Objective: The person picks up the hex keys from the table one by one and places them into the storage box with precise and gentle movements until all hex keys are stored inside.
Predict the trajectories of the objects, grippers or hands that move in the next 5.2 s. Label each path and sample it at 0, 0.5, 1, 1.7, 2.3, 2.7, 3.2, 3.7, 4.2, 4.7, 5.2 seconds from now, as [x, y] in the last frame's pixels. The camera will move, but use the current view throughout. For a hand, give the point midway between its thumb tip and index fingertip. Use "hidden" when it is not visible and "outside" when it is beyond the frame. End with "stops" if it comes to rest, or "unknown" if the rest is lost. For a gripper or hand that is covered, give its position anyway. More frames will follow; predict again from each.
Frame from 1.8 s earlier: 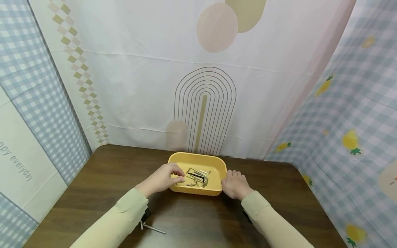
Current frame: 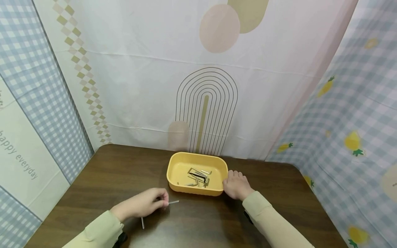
long silver hex key: [171, 203] [191, 170] [196, 173] [197, 177] [188, 180] stops
short silver hex key: [143, 221] [143, 221] [143, 221] [143, 221] [143, 221] [143, 221] [141, 220] [147, 217] [150, 216] [157, 208] [174, 186]
left hand: [169, 204] [191, 171] [192, 171] [192, 173] [186, 178] [167, 193] [149, 213] [149, 213] [150, 213] [155, 207] [171, 187]

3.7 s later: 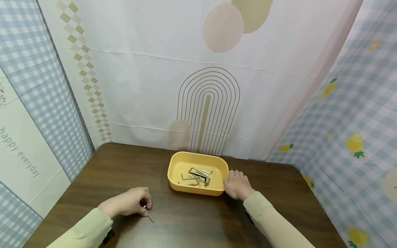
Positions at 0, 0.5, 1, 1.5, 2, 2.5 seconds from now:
short silver hex key: [149, 216] [152, 215] [159, 207] [176, 186] [191, 174] [195, 177]
left hand: [149, 212] [151, 212] [156, 206] [172, 186] [189, 175] [192, 177]

